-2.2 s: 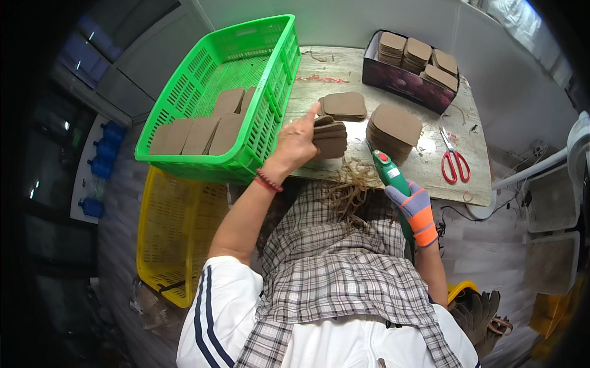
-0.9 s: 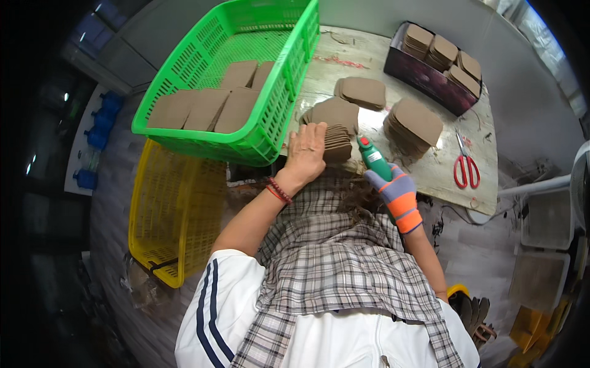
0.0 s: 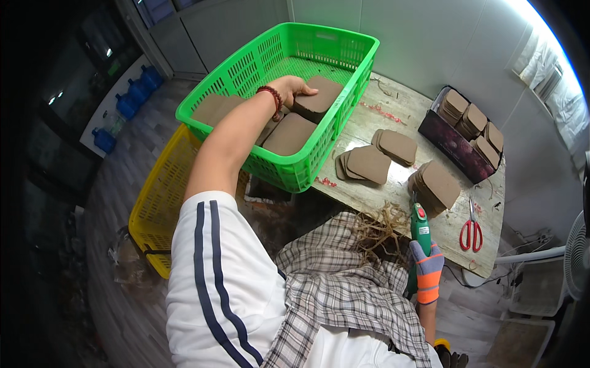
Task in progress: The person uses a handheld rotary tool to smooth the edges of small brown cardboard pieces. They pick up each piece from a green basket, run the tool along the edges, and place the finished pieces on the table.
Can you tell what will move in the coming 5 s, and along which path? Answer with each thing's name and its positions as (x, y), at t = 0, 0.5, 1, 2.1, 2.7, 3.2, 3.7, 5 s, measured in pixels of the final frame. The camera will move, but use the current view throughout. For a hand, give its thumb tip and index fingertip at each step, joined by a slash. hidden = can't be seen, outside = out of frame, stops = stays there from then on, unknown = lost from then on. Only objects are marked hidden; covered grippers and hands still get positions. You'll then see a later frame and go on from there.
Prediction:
green electric trimming tool: (420, 230) (422, 230) (430, 235) (424, 236) (432, 235) (445, 234) (439, 245) (419, 249)
brown cardboard piece: (397, 145) (397, 145) (397, 145) (398, 130) (416, 166) (423, 197) (412, 191) (401, 210)
left hand: (316, 89)/(315, 96) (312, 98)/(301, 102) (383, 111)/(375, 106) (392, 130)/(387, 124) (408, 173)/(407, 160) (414, 203)/(416, 190) (391, 189)/(401, 175) (380, 195)/(385, 183)
right hand: (413, 244)/(419, 240) (415, 244)/(420, 241) (421, 250)/(426, 247) (416, 250)/(422, 245) (421, 250)/(424, 246) (432, 249)/(435, 246) (433, 264)/(435, 257) (414, 267)/(417, 259)

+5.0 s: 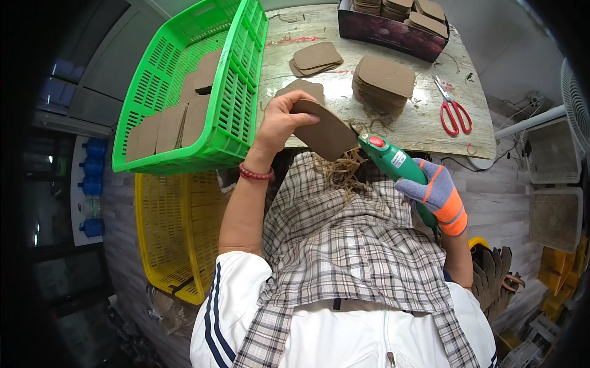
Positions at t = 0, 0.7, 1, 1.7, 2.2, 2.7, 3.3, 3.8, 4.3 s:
green electric trimming tool: (394, 160) (383, 158) (396, 150) (392, 145) (399, 124) (411, 122) (413, 141) (403, 141) (392, 155)
brown cardboard piece: (324, 130) (328, 145) (298, 93) (284, 105) (284, 105) (284, 105) (284, 105) (284, 105) hidden
brown cardboard piece: (316, 56) (316, 56) (316, 56) (312, 54) (311, 56) (356, 83) (340, 100) (338, 134) (306, 132)
left hand: (319, 121)/(317, 107) (318, 132)/(315, 103) (280, 90)/(278, 71) (314, 62)/(306, 56) (325, 72)/(318, 62) (359, 98)/(354, 84) (330, 109)/(335, 90) (329, 133)/(335, 116) (313, 111)/(310, 99)
right hand: (397, 183)/(398, 171) (386, 180)/(387, 166) (396, 171)/(397, 162) (394, 163)/(396, 155) (396, 147)/(400, 146) (405, 147)/(409, 143) (414, 166)/(416, 159) (403, 167)/(407, 155) (395, 178)/(398, 171)

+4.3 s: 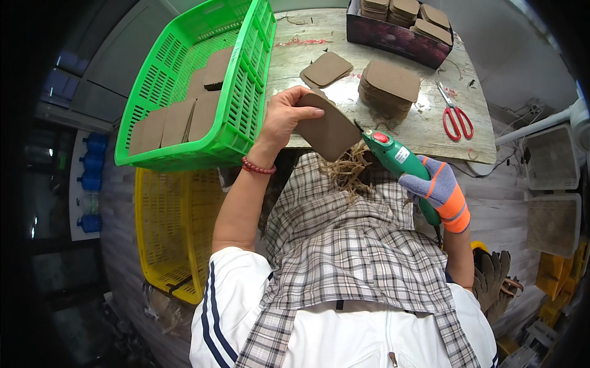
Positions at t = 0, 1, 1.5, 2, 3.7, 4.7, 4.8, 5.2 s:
green electric trimming tool: (397, 157) (394, 147) (396, 147) (404, 129) (410, 142) (392, 154) (391, 153) (384, 149)
brown cardboard piece: (326, 126) (309, 96) (298, 97) (298, 97) (298, 97) (298, 97) (298, 97) hidden
brown cardboard piece: (326, 69) (326, 69) (334, 66) (327, 51) (358, 129) (339, 135) (340, 142) (315, 114)
left hand: (322, 112)/(319, 100) (292, 92)/(286, 73) (325, 78)/(313, 64) (328, 67)/(324, 56) (340, 134)/(351, 117) (336, 127)/(336, 115) (339, 135)/(342, 121) (304, 111)/(305, 92)
right hand: (401, 179)/(403, 173) (396, 168)/(398, 161) (396, 166)/(399, 159) (402, 152)/(407, 146) (413, 168)/(414, 158) (395, 176)/(399, 170) (393, 176)/(397, 170) (390, 172)/(390, 163)

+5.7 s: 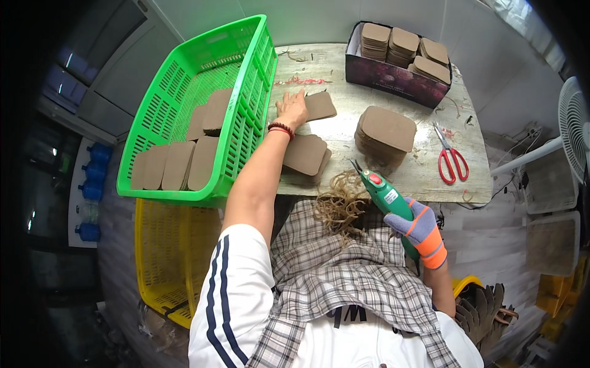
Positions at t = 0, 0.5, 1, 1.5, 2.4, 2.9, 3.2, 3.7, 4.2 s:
green electric trimming tool: (386, 197) (395, 180) (401, 184) (418, 181) (400, 197) (389, 205) (384, 208) (381, 209) (390, 203)
brown cardboard piece: (317, 106) (313, 89) (344, 119) (364, 154) (345, 183) (323, 175) (333, 192) (318, 186) (304, 153)
left hand: (301, 104)/(300, 92) (319, 99)/(310, 90) (348, 131)/(342, 118) (363, 166)/(360, 150) (335, 183)/(337, 167) (318, 163)/(319, 150) (331, 179)/(332, 163) (310, 175)/(312, 150) (295, 159)/(295, 137)
right hand: (388, 218)/(392, 209) (391, 204)/(397, 195) (397, 208)/(402, 204) (411, 206)/(413, 198) (398, 223)/(403, 211) (392, 229)/(395, 220) (386, 230)/(388, 220) (383, 231)/(386, 222) (392, 223)/(393, 216)

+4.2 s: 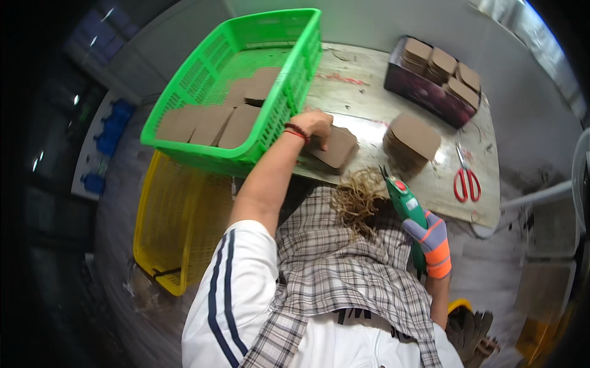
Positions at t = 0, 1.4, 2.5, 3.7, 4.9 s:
green electric trimming tool: (407, 204) (381, 160) (416, 195) (446, 215) (429, 202)
stack of brown cardboard pieces: (332, 149) (321, 146) (230, 89) (238, 87) (238, 87)
brown cardboard piece: (416, 135) (416, 135) (416, 135) (418, 138) (394, 125)
left hand: (323, 148)/(326, 128) (327, 150)/(331, 137) (236, 88)/(226, 90) (407, 134)/(396, 116) (389, 134)/(388, 121)
right hand: (405, 223)/(407, 218) (374, 172)/(385, 172) (412, 214)/(416, 209) (436, 229)/(441, 226) (421, 221)/(425, 215)

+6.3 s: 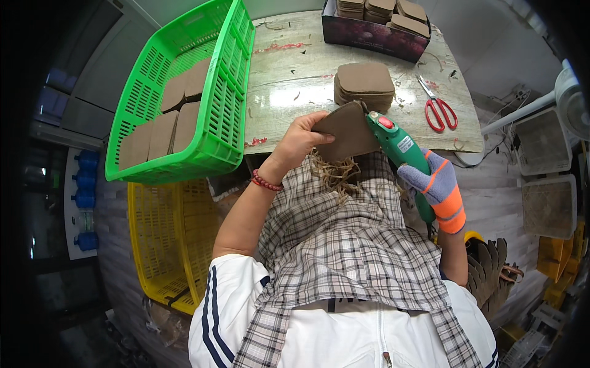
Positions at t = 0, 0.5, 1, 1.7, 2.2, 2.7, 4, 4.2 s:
green electric trimming tool: (399, 145) (394, 151) (379, 157) (393, 147) (404, 151) (410, 141) (417, 149) (409, 152)
brown cardboard piece: (346, 132) (319, 126) (327, 141) (302, 115) (326, 109) stops
brown cardboard piece: (365, 77) (365, 77) (365, 77) (365, 77) (378, 76) (359, 54) (360, 103) (354, 114)
left hand: (331, 138)/(339, 122) (312, 121)/(309, 107) (322, 133)/(328, 107) (285, 109)/(284, 99) (354, 84)/(349, 61) (336, 71)/(328, 62) (337, 115)/(339, 97) (333, 124)/(339, 106)
right hand: (401, 170)/(402, 160) (397, 175)/(397, 168) (384, 181)/(385, 170) (395, 168)/(396, 162) (403, 172)/(405, 164) (407, 162)/(409, 159) (417, 173)/(417, 164) (408, 174)/(411, 167)

